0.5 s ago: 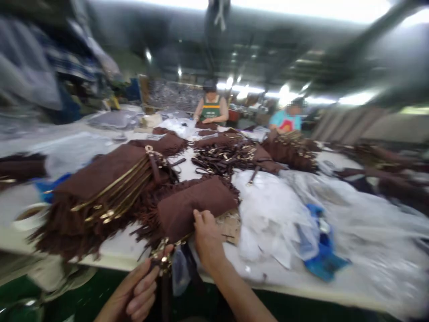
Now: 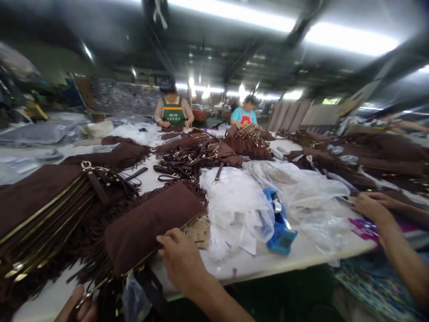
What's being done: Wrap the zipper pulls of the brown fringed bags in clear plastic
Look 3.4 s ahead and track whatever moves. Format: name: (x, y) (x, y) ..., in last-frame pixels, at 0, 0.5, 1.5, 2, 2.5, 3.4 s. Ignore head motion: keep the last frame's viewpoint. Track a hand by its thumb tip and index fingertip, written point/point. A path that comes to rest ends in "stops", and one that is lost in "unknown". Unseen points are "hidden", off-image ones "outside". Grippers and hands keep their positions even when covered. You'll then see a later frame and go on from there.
small clear plastic sleeve: hidden hidden (231, 244) (194, 266) outside outside
right hand: (168, 248)/(162, 237) (233, 221)/(225, 214) (243, 245)/(238, 247) (208, 262)/(202, 240) (157, 294)/(159, 288) outside

